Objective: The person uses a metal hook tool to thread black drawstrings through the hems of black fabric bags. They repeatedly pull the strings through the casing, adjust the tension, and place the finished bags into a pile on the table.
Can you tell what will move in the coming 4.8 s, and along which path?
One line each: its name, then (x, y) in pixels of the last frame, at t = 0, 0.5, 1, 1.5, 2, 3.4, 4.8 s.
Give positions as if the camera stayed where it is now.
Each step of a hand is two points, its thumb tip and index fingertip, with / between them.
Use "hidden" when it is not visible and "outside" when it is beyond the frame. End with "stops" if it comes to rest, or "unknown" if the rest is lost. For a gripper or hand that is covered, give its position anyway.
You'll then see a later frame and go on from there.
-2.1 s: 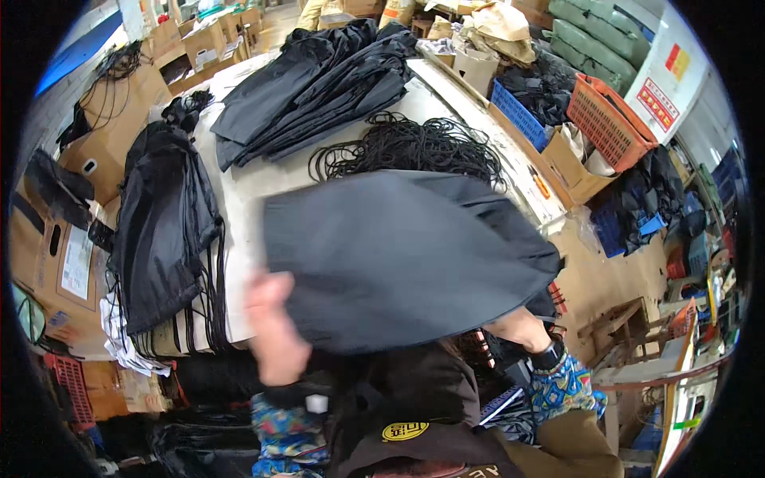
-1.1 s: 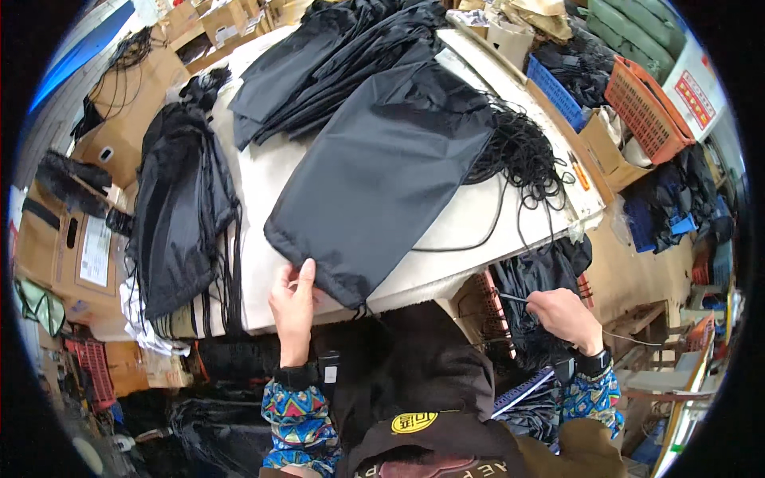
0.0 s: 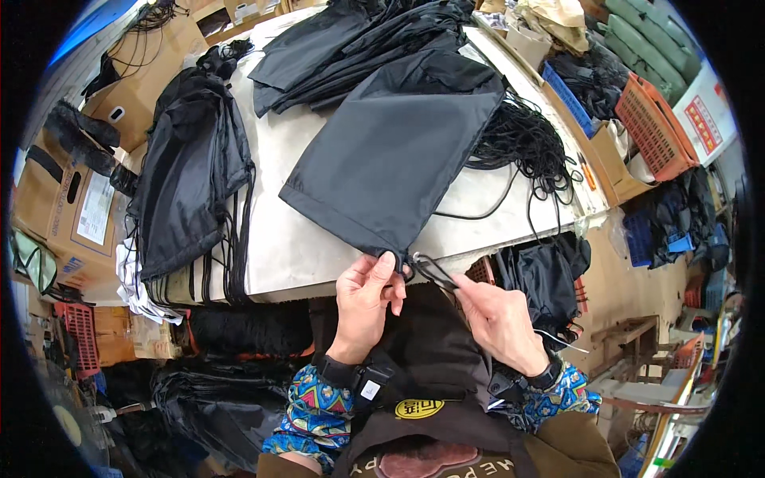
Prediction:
black fabric bag: (394, 158) (393, 160) (396, 163) (410, 162) (420, 169) (425, 180) (415, 197)
thin metal hook tool: (496, 313) (501, 323) (493, 312) (435, 294) (365, 244) (299, 214) (688, 238)
black drawstring: (460, 216) (464, 214) (442, 298) (441, 296) (441, 305) (500, 320) (580, 252)
left hand: (385, 256)/(394, 265) (396, 259)/(395, 269) (414, 277)/(409, 295) (404, 271)/(407, 300) (384, 249)/(393, 271) (310, 224)/(336, 228) (317, 283)/(306, 292)
right hand: (464, 298)/(457, 276) (451, 308)/(441, 281) (467, 304)/(461, 292) (452, 306)/(450, 297) (447, 308)/(443, 305) (504, 314)/(499, 304) (695, 241)/(679, 224)

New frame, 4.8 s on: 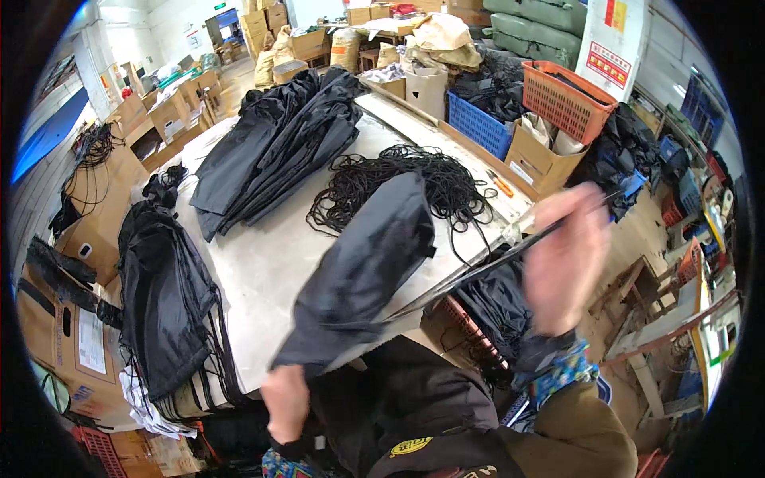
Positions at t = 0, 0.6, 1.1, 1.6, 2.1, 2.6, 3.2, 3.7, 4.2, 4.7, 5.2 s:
black fabric bag: (359, 272) (393, 257) (265, 278) (314, 279) (275, 304) (249, 353) (284, 272) (299, 270) (299, 270) (309, 264) (170, 301)
thin metal hook tool: (586, 206) (550, 233) (594, 230) (442, 299) (408, 233) (431, 214) (420, 253) (429, 258) (423, 272) hidden hidden
black drawstring: (478, 272) (551, 228) (337, 260) (265, 370) (353, 260) (356, 305) (367, 273) (412, 283) (419, 304) (370, 328) (219, 342)
left hand: (300, 367)/(295, 376) (318, 284)/(303, 272) (219, 353)/(228, 343) (264, 365)/(281, 348) (193, 389)/(196, 371) (168, 425)/(171, 420) (224, 325)/(230, 335) (367, 312)/(375, 310) (404, 299)/(400, 301) (267, 264)/(246, 257) (118, 310)/(112, 309)
right hand: (594, 203)/(570, 200) (539, 248)/(531, 235) (590, 228)/(584, 225) (411, 314)/(401, 305) (382, 234)/(387, 225) (419, 215)/(416, 203) (401, 258)/(405, 254) (415, 253)/(416, 250) (419, 264)/(420, 258) (435, 255)/(427, 243) (429, 263)/(428, 261)

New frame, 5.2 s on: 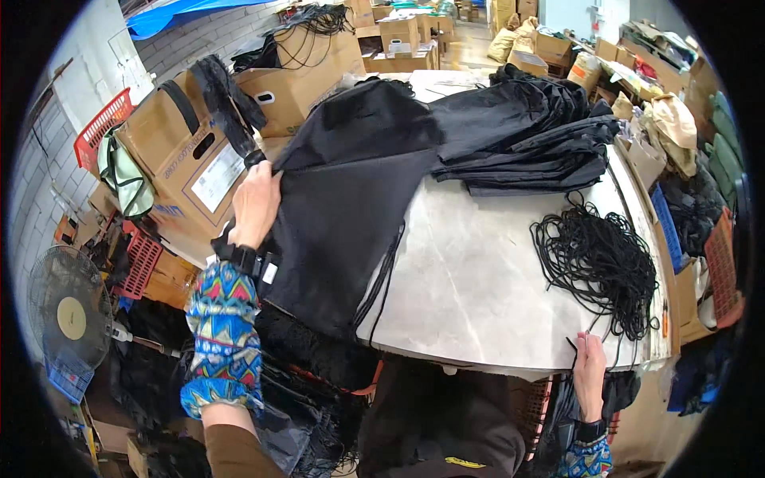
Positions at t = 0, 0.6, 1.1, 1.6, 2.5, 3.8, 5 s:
black fabric bag: (341, 203) (328, 179) (345, 180) (450, 212) stops
thin metal hook tool: hidden hidden hidden (572, 386) (601, 376) (627, 306) (602, 315)
tangled bunch of black drawstrings: (598, 263) (598, 263) (598, 263) (598, 263) (577, 275) (590, 267) (566, 275)
left hand: (278, 176)/(270, 171) (355, 173)/(346, 148) (337, 157)/(339, 152) (411, 170)/(413, 167) (402, 320)/(409, 290) (569, 301)/(572, 284) (484, 301)/(486, 277)
right hand: (584, 342)/(583, 338) (587, 347)/(584, 345) (584, 355)/(583, 348) (585, 377)/(571, 381) (589, 370)/(589, 363) (602, 308)/(600, 302) (584, 325)/(593, 298)

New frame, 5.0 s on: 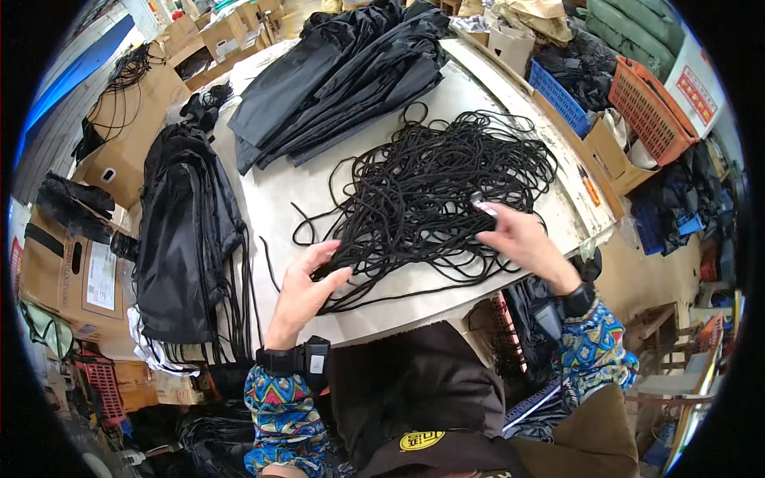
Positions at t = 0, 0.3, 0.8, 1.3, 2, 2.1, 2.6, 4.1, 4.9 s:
thin metal hook tool: (502, 219) (519, 230) (552, 253) (529, 260) (525, 257) (502, 217) (533, 262) (488, 273) (518, 238)
tangled bunch of black drawstrings: (436, 195) (450, 184) (442, 188) (457, 188) (452, 191) (452, 179) (450, 181) (473, 177) (473, 177)
left hand: (347, 270)/(339, 243) (205, 250)/(210, 214) (401, 248)/(400, 221) (434, 229)/(434, 209) (273, 195)/(279, 182) (205, 177)/(211, 141) (273, 238)/(279, 240) (445, 281)/(444, 277) (345, 262)/(318, 235)
right hand: (484, 239)/(482, 206) (475, 210)/(469, 198) (498, 230)/(499, 227) (495, 246)/(495, 247) (492, 252)/(481, 248) (487, 212)/(478, 211) (514, 260)/(490, 247) (467, 270)/(455, 251) (502, 253)/(511, 216)

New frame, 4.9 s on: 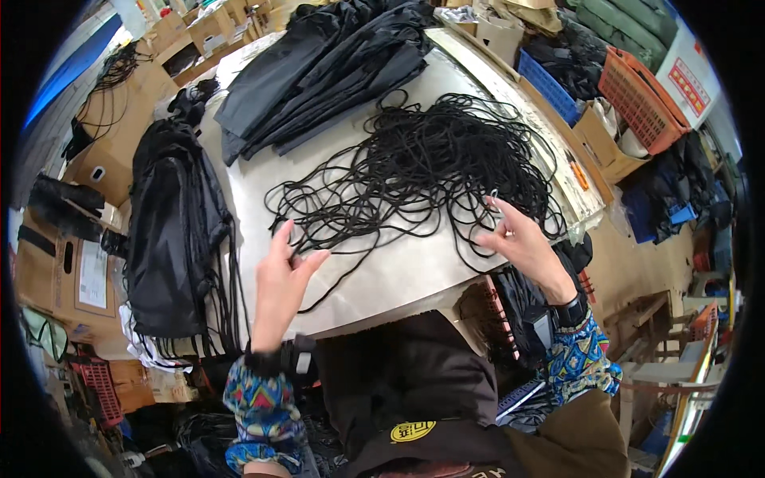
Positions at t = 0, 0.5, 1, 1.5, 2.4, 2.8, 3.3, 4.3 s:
thin metal hook tool: (497, 221) (466, 253) (427, 291) (424, 310) (441, 235) (426, 256) (479, 232) (546, 295)
left hand: (323, 253)/(295, 228) (403, 229)/(405, 225) (179, 368)/(178, 360) (308, 198)/(298, 199) (339, 266)/(331, 243) (371, 268)/(369, 252) (288, 291)/(296, 280) (430, 170)/(417, 127)
right hand: (482, 237)/(489, 200) (535, 244)/(521, 245) (431, 293)/(421, 297) (425, 307)/(417, 306) (401, 234)/(391, 245) (395, 256)/(397, 261) (462, 213)/(459, 219) (542, 270)/(530, 269)

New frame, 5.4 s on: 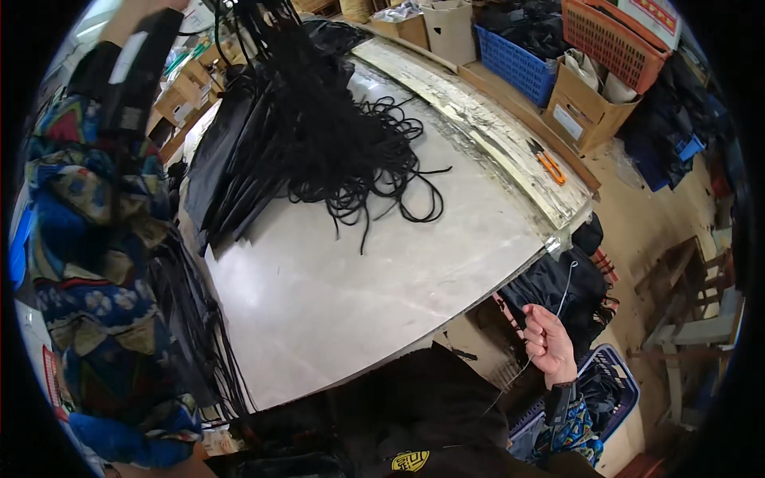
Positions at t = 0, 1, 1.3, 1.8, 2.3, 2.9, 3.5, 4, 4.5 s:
thin metal hook tool: (546, 335) (527, 332) (522, 337) (465, 327) (409, 357) (362, 396) (356, 375) (364, 394) (367, 403)
tangled bunch of black drawstrings: (317, 119) (354, 178) stops
black drawstring: hidden hidden (395, 303) (382, 362) (376, 363) (351, 362) (331, 399) (342, 390) (351, 386)
left hand: outside (338, 274)/(337, 268) (389, 315)/(387, 309) (353, 346)/(352, 337) (356, 407)/(359, 405) (336, 410)/(345, 408) (280, 403)/(287, 398) (302, 402)/(312, 395) (307, 405)/(317, 401)
right hand: (536, 307)/(525, 309) (537, 312)/(519, 318) (533, 314)/(512, 322) (468, 324)/(445, 334) (396, 353)/(397, 353) (358, 411)/(356, 405) (357, 388)/(341, 381) (376, 407)/(365, 394) (379, 413)/(367, 400)

